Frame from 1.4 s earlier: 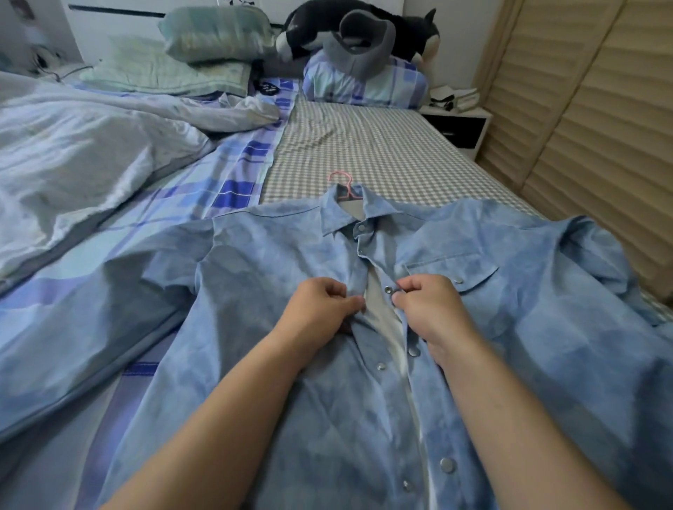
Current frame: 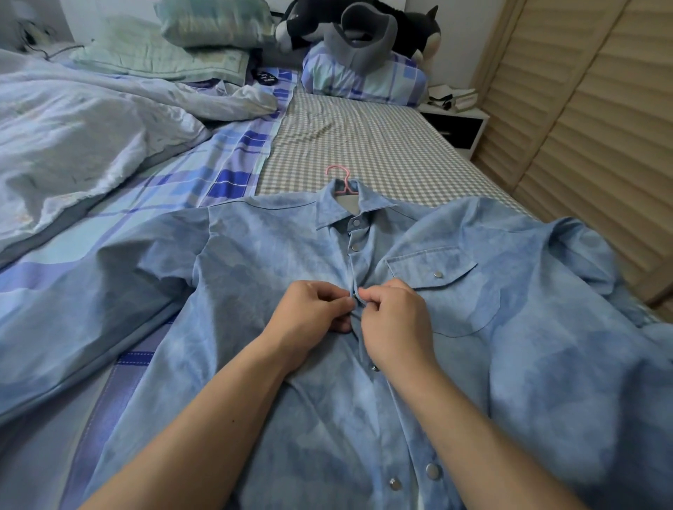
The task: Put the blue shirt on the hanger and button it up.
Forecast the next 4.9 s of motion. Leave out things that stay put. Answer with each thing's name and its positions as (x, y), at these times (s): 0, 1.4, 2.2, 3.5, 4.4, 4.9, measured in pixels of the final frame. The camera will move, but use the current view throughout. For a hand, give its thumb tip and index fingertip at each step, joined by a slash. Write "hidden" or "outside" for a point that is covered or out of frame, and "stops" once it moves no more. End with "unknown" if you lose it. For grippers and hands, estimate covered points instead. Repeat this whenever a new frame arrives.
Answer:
blue button-up shirt: (360, 336) (390, 355) (369, 355) (376, 354) (372, 349) (370, 364)
left hand: (351, 302)/(349, 306) (366, 376)/(351, 385) (368, 378)/(384, 390) (377, 362)/(379, 334) (374, 353)/(381, 325) (343, 381)/(342, 390)
right hand: (372, 298)/(359, 286) (409, 370)/(409, 359) (383, 370)/(375, 352) (424, 286)/(421, 286) (425, 300)/(418, 299) (442, 323)/(426, 313)

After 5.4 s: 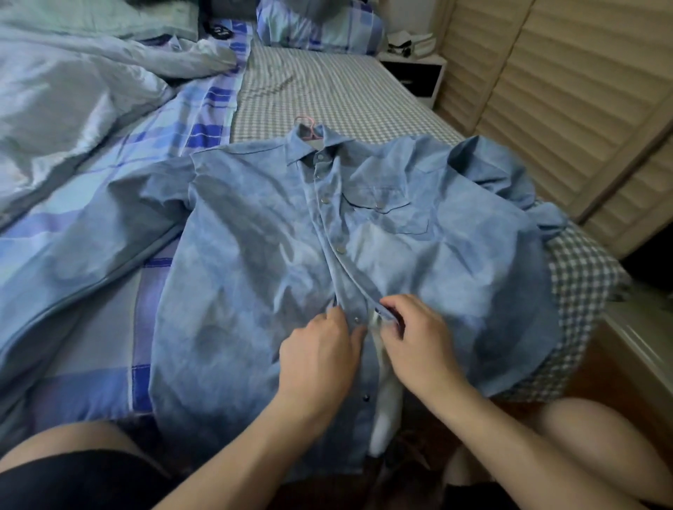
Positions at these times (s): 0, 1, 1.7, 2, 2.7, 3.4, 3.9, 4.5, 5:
blue button-up shirt: (343, 258) (332, 256) (331, 257) (338, 258) (341, 270) (346, 277) (336, 287) (338, 294) (339, 294)
left hand: (365, 325)/(340, 334) (343, 329)/(347, 325) (347, 334)/(349, 328) (357, 339)/(362, 320) (370, 401)/(345, 397) (360, 412)/(358, 429) (374, 454)/(382, 431) (368, 445)/(370, 429) (366, 443)/(373, 425)
right hand: (391, 324)/(380, 309) (352, 316)/(349, 316) (342, 327)/(340, 321) (357, 334)/(348, 317) (378, 399)/(400, 383) (438, 381)/(433, 393) (380, 425)/(379, 423) (375, 431)/(371, 422) (372, 422)/(375, 449)

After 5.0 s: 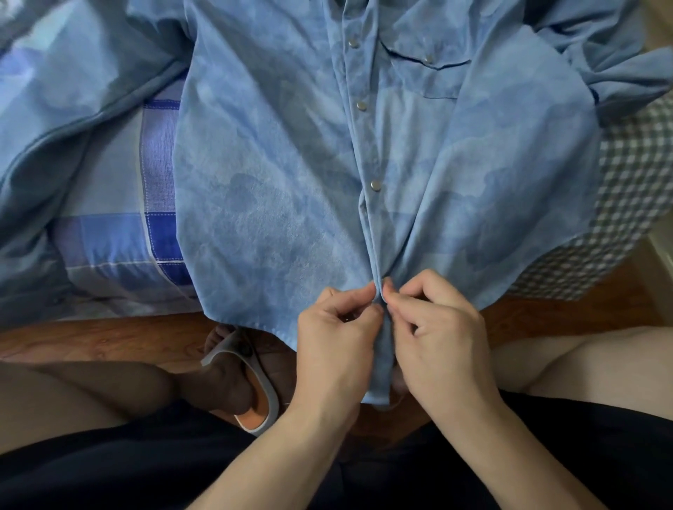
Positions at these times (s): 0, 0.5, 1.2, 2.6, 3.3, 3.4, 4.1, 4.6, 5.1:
blue button-up shirt: (368, 142) (365, 127) (348, 117) (373, 153) (372, 147) (373, 145) (384, 143) (374, 138) (380, 125)
left hand: (381, 304)/(392, 285) (316, 270)/(328, 262) outside (346, 134)/(353, 65) (241, 110)/(249, 90) (259, 99)/(280, 84) (399, 130)/(383, 129) (404, 152)/(413, 170) (364, 143)/(361, 146)
right hand: (390, 284)/(390, 309) (393, 239)/(378, 228) (206, 162)/(190, 120) (516, 104)/(506, 88) (439, 149)/(447, 166) (438, 141)/(442, 138) (428, 106)/(442, 102) (423, 131)/(444, 84) (423, 148)/(419, 110)

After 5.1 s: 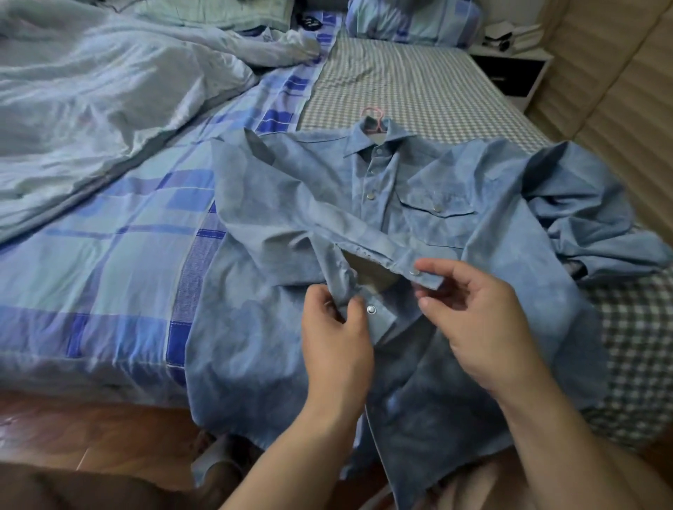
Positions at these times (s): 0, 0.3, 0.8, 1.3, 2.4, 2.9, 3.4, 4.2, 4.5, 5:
blue button-up shirt: (379, 273) (376, 275) (374, 275) (373, 275) (380, 298) (384, 286) (389, 217) (368, 269) (355, 264) (340, 256)
left hand: (361, 291)/(357, 294) (358, 295)/(354, 297) (370, 310)/(350, 300) (354, 293)/(339, 301) (372, 308)/(384, 252) (371, 292)/(383, 257) (338, 149)/(351, 121) (280, 323)/(308, 264) (200, 187)/(194, 206) (190, 253)/(203, 218)
right hand: (416, 298)/(409, 270) (381, 302)/(379, 299) (380, 300)/(379, 299) (386, 303)/(375, 304) (623, 306)/(654, 283) (608, 226)/(611, 234) unknown

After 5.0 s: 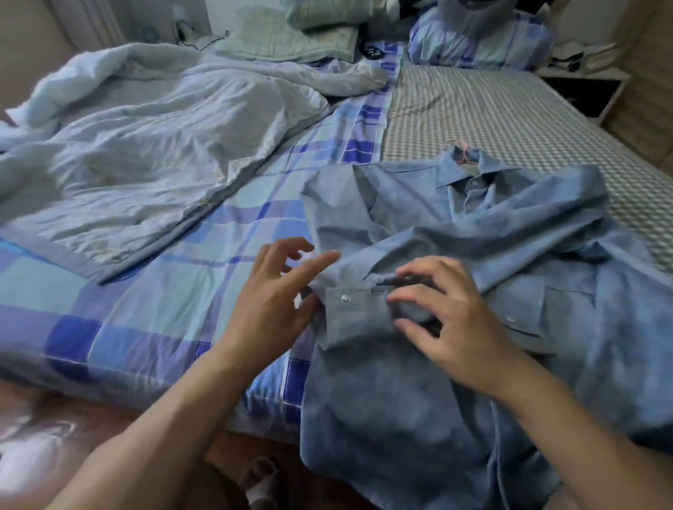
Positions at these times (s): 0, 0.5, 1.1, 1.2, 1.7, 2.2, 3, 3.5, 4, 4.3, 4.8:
blue button-up shirt: (478, 305) (469, 303) (466, 303) (467, 302) (468, 302) (463, 304) (464, 305) (467, 308) (470, 320) (468, 322) (464, 328)
left hand: (311, 290)/(330, 257) (319, 260)/(325, 264) (344, 268)/(350, 275) (363, 287)/(363, 280) (362, 296)/(367, 302) (366, 307)/(363, 319) (356, 319)/(363, 321) (353, 298)/(348, 322) (375, 338)/(380, 311) (371, 332)/(374, 311) (349, 331)/(361, 326)
right hand: (396, 318)/(392, 293) (343, 337)/(344, 287) (407, 285)/(392, 280) (401, 293)/(386, 290) (391, 300)/(388, 302) (384, 303)/(392, 304) (383, 313)/(372, 300) (387, 307)/(371, 296) (395, 319)/(391, 311) (393, 318)/(389, 318) (390, 335)/(382, 313)

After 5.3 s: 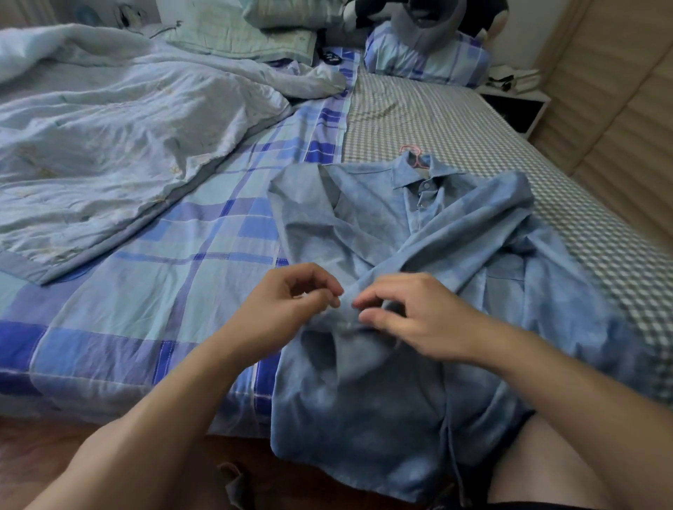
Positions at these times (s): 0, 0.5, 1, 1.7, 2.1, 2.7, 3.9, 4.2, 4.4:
blue button-up shirt: (426, 310) (410, 293) (451, 215) hidden hidden hidden hidden hidden hidden
pink plastic hanger: (417, 160) (417, 160) (439, 92) hidden hidden hidden hidden hidden hidden
left hand: (330, 297)/(341, 295) (350, 221)/(346, 211) (334, 191)/(317, 200) unknown
right hand: (360, 310)/(358, 308) (464, 178)/(460, 174) (503, 109)/(511, 112) unknown

